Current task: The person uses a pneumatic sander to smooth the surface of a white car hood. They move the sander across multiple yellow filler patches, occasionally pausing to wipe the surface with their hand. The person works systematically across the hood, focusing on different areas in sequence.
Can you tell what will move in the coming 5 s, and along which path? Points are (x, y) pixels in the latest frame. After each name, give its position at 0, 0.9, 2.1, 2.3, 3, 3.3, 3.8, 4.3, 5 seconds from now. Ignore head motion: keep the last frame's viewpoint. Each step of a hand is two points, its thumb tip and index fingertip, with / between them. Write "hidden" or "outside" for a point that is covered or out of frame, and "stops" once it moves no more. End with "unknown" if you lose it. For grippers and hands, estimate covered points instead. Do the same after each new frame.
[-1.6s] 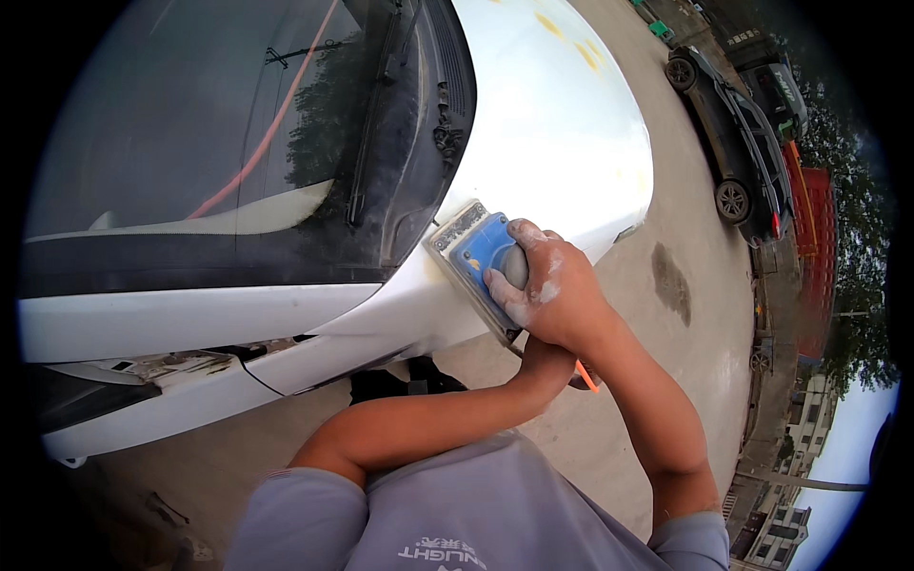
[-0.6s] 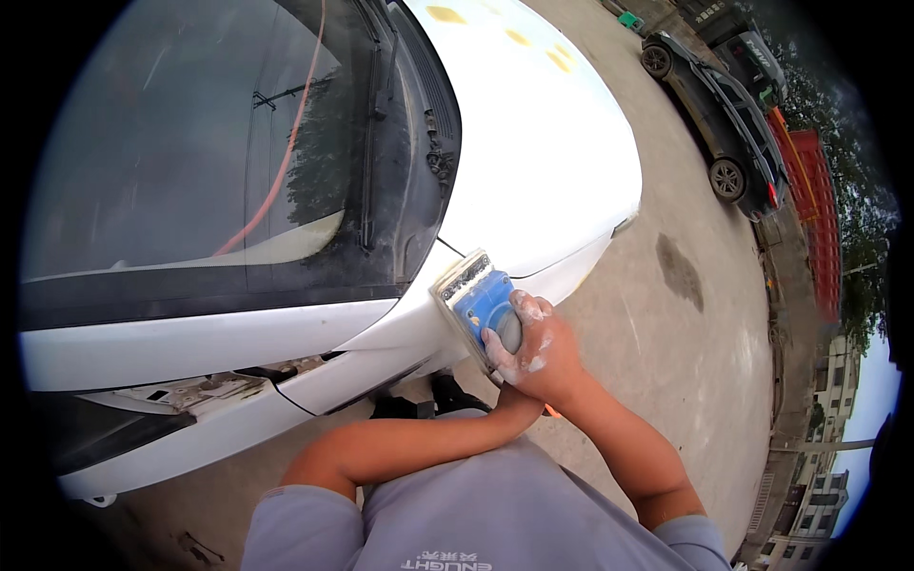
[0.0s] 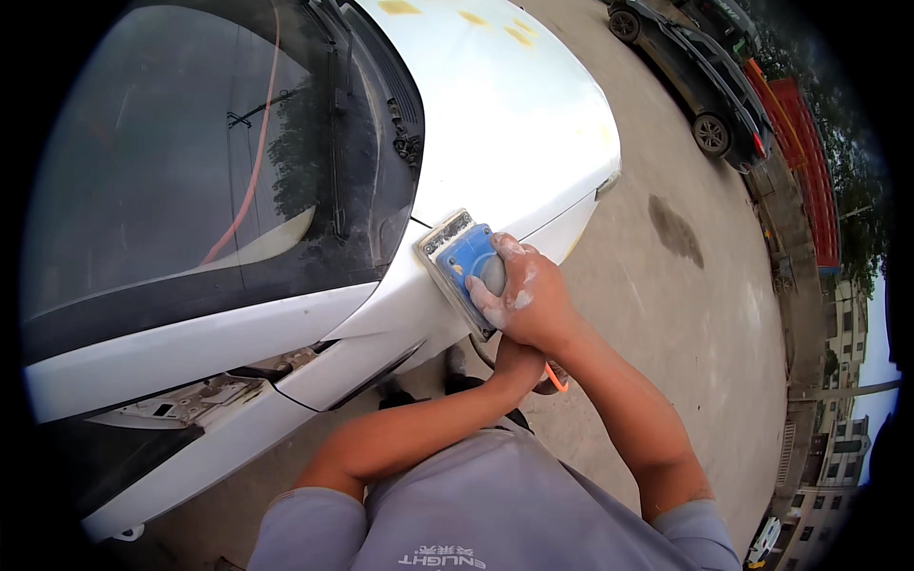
blue pneumatic sander with hose: (470, 268) (462, 305) (478, 261) (499, 273) (465, 261) (484, 268) (468, 281) stops
left hand: (550, 324)/(547, 317) (524, 362)/(517, 335) (609, 270)/(608, 263) (618, 279)/(615, 273) (611, 268)/(599, 264) (591, 316)/(584, 310) (576, 321)/(570, 314) (571, 336)/(569, 322) (570, 335)/(563, 316)
right hand: (477, 283)/(498, 244) (473, 330)/(490, 300) (493, 269)/(480, 226) (507, 276)/(494, 233) (484, 270)/(469, 227) (495, 283)/(503, 241) (477, 290)/(492, 247) (470, 291)/(490, 247) (474, 282)/(493, 242)

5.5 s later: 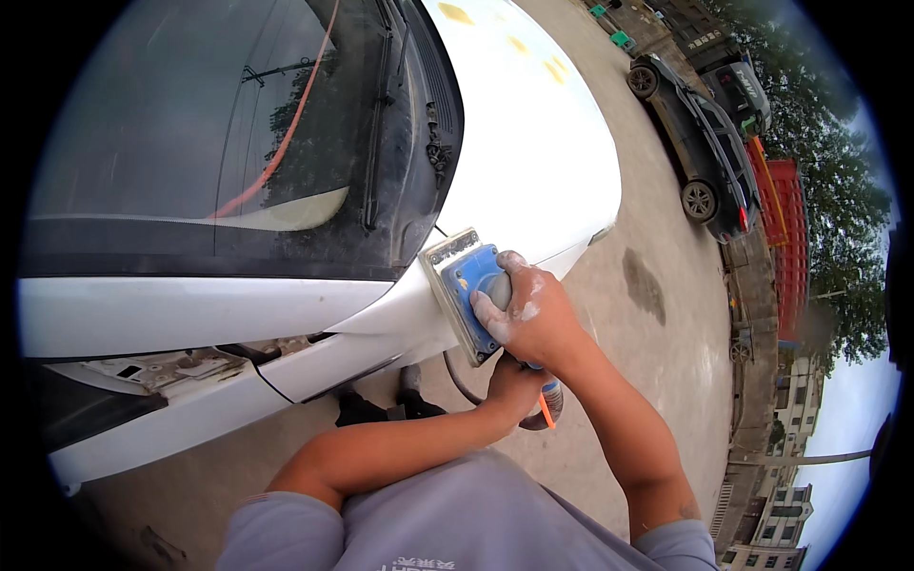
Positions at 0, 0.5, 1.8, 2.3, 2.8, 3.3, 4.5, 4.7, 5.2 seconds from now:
blue pneumatic sander with hose: (474, 288) (478, 287) (460, 290) (449, 291) (447, 295) (501, 324) (553, 338) (545, 334) (560, 313)
left hand: (556, 358)/(544, 340) (561, 361)/(558, 348) (543, 369)/(535, 354) (517, 373)/(508, 355) (530, 377)/(519, 360) (555, 397)/(550, 392) (415, 267)/(431, 243) (419, 269)/(435, 246) (502, 336)/(510, 318)
right hand: (482, 294)/(504, 259) (487, 298)/(506, 266) (476, 309)/(494, 276) (465, 322)/(487, 294) (471, 319)/(489, 290) (507, 358)/(540, 312) (561, 365)/(583, 323) (556, 369)/(577, 322) (566, 352)/(589, 315)

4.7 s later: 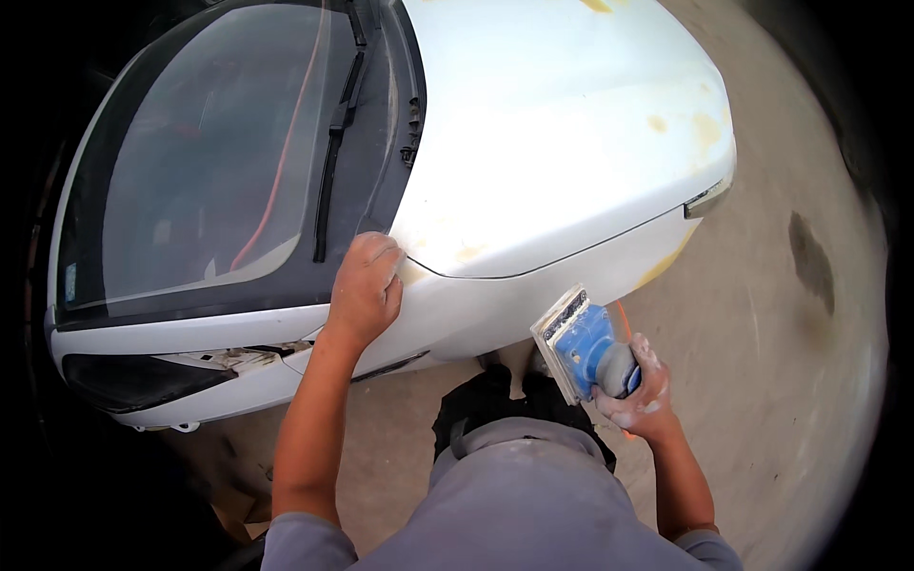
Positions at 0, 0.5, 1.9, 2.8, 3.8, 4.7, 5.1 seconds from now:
blue pneumatic sander with hose: (586, 348) (577, 331) (791, 250) (826, 173) (789, 56) (701, 1) outside
left hand: (395, 281)/(404, 259) (502, 350)/(510, 331) (763, 321)/(749, 303) (833, 194)/(822, 180) (788, 69)/(788, 63) (719, 57)/(708, 55) (661, 84)/(656, 100)
right hand: (597, 392)/(631, 338) (575, 384)/(625, 337) (795, 284)/(803, 247) (834, 194)/(828, 173) (795, 59)/(784, 52) (714, 3)/outside outside

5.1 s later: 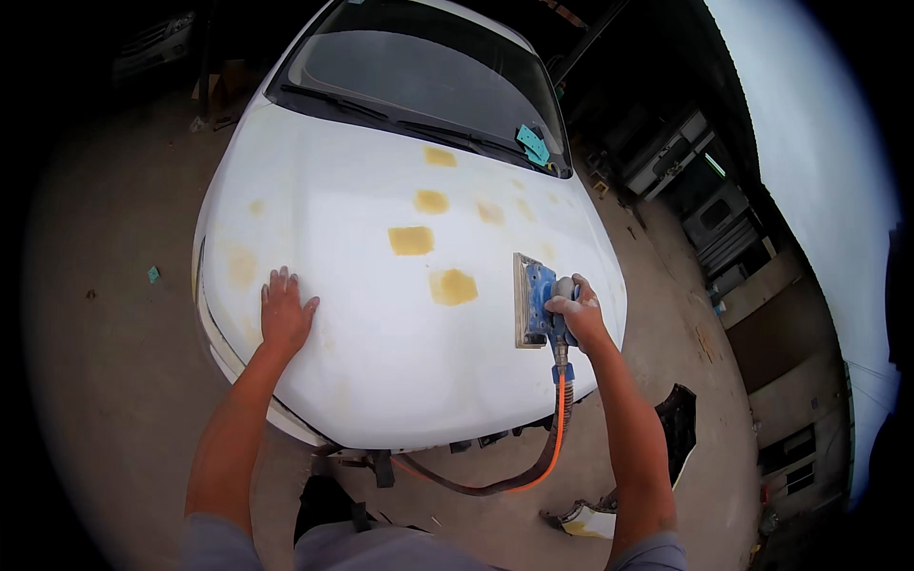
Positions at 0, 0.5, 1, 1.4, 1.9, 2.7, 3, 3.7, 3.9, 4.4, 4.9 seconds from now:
blue pneumatic sander with hose: (538, 301) (508, 215) (503, 208) (505, 207) (503, 209) (499, 207) (505, 208) (507, 211) (509, 218) (513, 228) (512, 225)
left hand: (316, 302)/(295, 278) (286, 238)/(264, 220) (273, 246)/(256, 226) (274, 246)/(257, 226) (274, 243)/(257, 224) (274, 244)/(255, 226) (279, 243)/(259, 225) stops
right hand: (552, 308)/(573, 282) (507, 204)/(523, 192) (494, 197)/(506, 191) (500, 195)/(512, 193) (499, 197)/(516, 184) (496, 192)/(510, 188) (499, 196)/(514, 186) (495, 209)/(519, 188) (500, 218)/(521, 195) stops

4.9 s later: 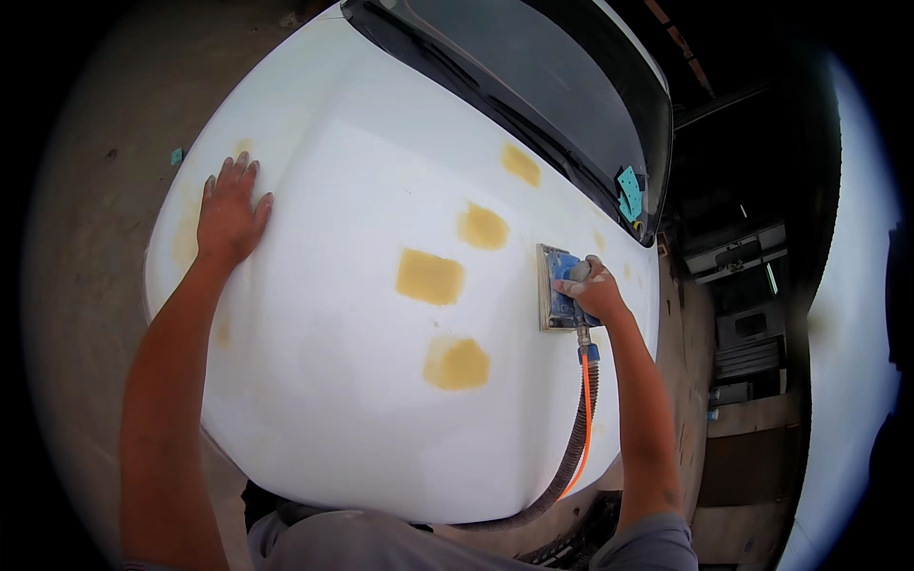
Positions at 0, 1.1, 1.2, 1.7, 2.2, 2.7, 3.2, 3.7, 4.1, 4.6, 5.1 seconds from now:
blue pneumatic sander with hose: (567, 287) (565, 250) (563, 252) (567, 254) (560, 258) (567, 254) (571, 258) (564, 273) (566, 281) (574, 274) (564, 269)
right hand: (556, 281)/(593, 259) (563, 235)/(592, 228) (560, 237)/(591, 226) (564, 239)/(593, 231) (559, 244)/(592, 232) (565, 237)/(595, 231) (567, 243)/(597, 234) (559, 259)/(589, 248) (561, 272)/(591, 257) (564, 262)/(590, 254) (561, 254)/(589, 244)

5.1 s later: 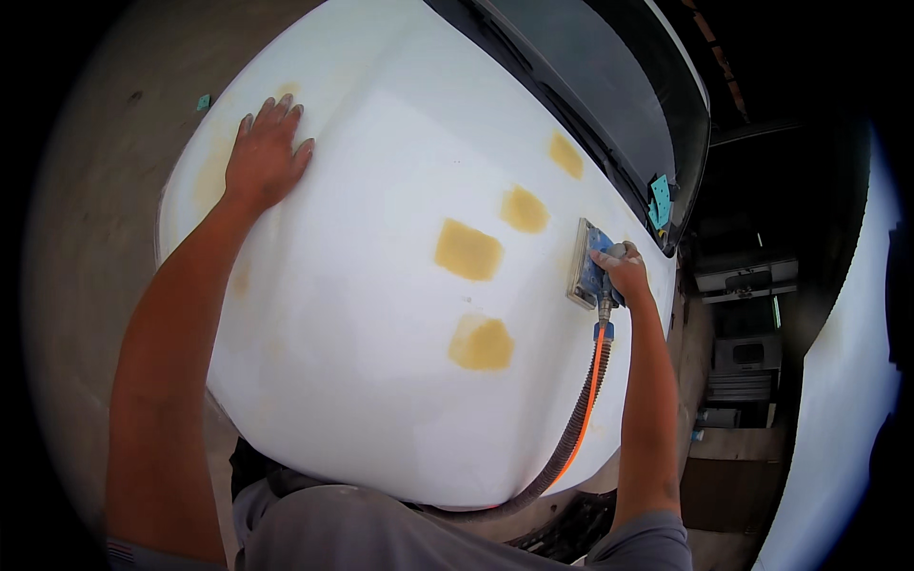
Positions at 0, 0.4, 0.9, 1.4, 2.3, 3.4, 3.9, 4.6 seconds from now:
right hand: (595, 249)/(622, 244) (594, 246)/(617, 244) (595, 248)/(622, 248) (590, 254)/(622, 246) (587, 265)/(620, 252) (587, 277)/(622, 264) (598, 225)/(610, 233) (595, 230)/(621, 229)

